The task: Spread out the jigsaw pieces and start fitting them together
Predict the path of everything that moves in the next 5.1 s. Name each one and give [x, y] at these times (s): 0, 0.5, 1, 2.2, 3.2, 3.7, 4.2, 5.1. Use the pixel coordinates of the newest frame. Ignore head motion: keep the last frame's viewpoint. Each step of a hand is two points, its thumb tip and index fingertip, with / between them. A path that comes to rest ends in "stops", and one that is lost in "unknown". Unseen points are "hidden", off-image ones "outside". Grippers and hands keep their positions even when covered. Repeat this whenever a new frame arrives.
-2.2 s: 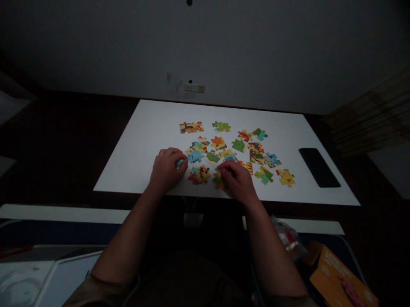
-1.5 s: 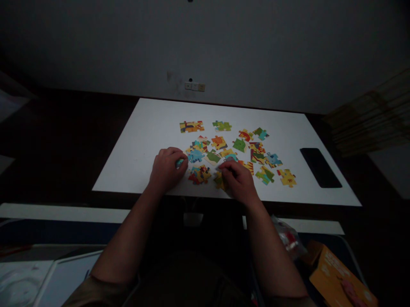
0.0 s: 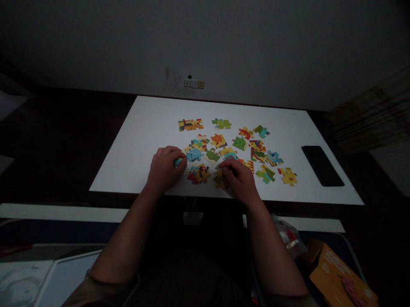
right hand: [220, 169]/[219, 170] [221, 169]/[219, 170] [221, 169]/[219, 170] [222, 168]/[219, 169] [222, 168]/[220, 170] [230, 162]/[225, 162] unknown

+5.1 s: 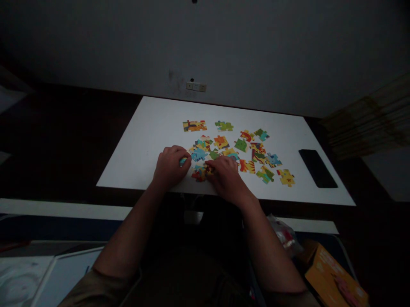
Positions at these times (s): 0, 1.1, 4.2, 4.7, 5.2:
red and yellow patterned jigsaw piece: [208, 171] [226, 165] stops
right hand: [212, 174]/[204, 166] [231, 163]/[228, 159] unknown

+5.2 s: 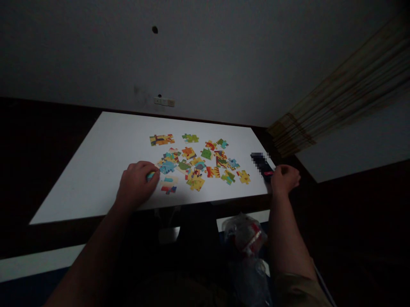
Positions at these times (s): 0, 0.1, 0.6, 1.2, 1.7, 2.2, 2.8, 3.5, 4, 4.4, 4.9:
red and yellow patterned jigsaw piece: [196, 174] [196, 174] [196, 176] [196, 174] [197, 175] [198, 176] [198, 181] [196, 179] [205, 176] [246, 163] [239, 161]
right hand: [278, 168]/[275, 167] [266, 166]/[265, 165] [195, 182]/[191, 171] [193, 181]/[193, 168] [200, 179]/[195, 172] [195, 182]/[193, 170] [194, 189]/[191, 178] [194, 184]/[193, 174] [208, 177]/[204, 172] [249, 161]/[250, 159] [242, 161]/[237, 158]

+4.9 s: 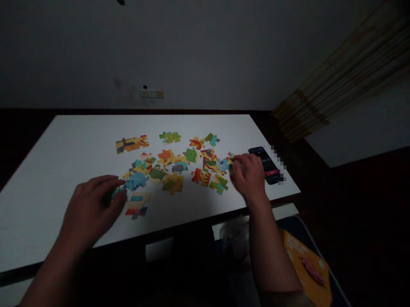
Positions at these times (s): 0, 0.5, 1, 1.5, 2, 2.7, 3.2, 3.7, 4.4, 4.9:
light blue jigsaw piece: [224, 165] [226, 168] [232, 147] stops
yellow jigsaw piece: [238, 182] [238, 182] [238, 182] [238, 182] [237, 179] [239, 180] [238, 179] [240, 181] [240, 177] [219, 179]
right hand: [236, 162]/[230, 158] [224, 171]/[222, 161] [238, 148]/[235, 144] [245, 154]/[240, 154] [235, 184]/[237, 175] [241, 184]/[237, 174] [238, 184]/[236, 174] [238, 187]/[240, 177] [238, 183]/[241, 171] [222, 175]/[224, 166]

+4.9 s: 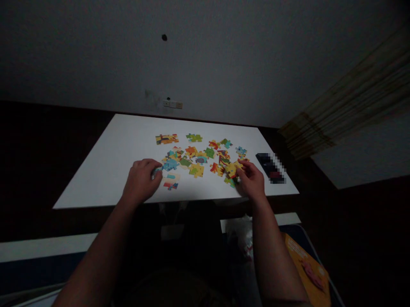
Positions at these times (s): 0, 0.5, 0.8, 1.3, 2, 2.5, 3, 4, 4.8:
yellow jigsaw piece: [232, 171] [213, 176] [220, 170] [217, 171] [215, 169] [216, 170] [222, 168] [219, 171] [219, 171]
right hand: [235, 168]/[236, 163] [217, 173]/[214, 171] [222, 165]/[219, 160] [217, 169]/[210, 168] [218, 167]/[223, 169] [219, 168]/[222, 167] [226, 165]/[228, 162] [222, 167]/[221, 165] [222, 168]/[221, 167]

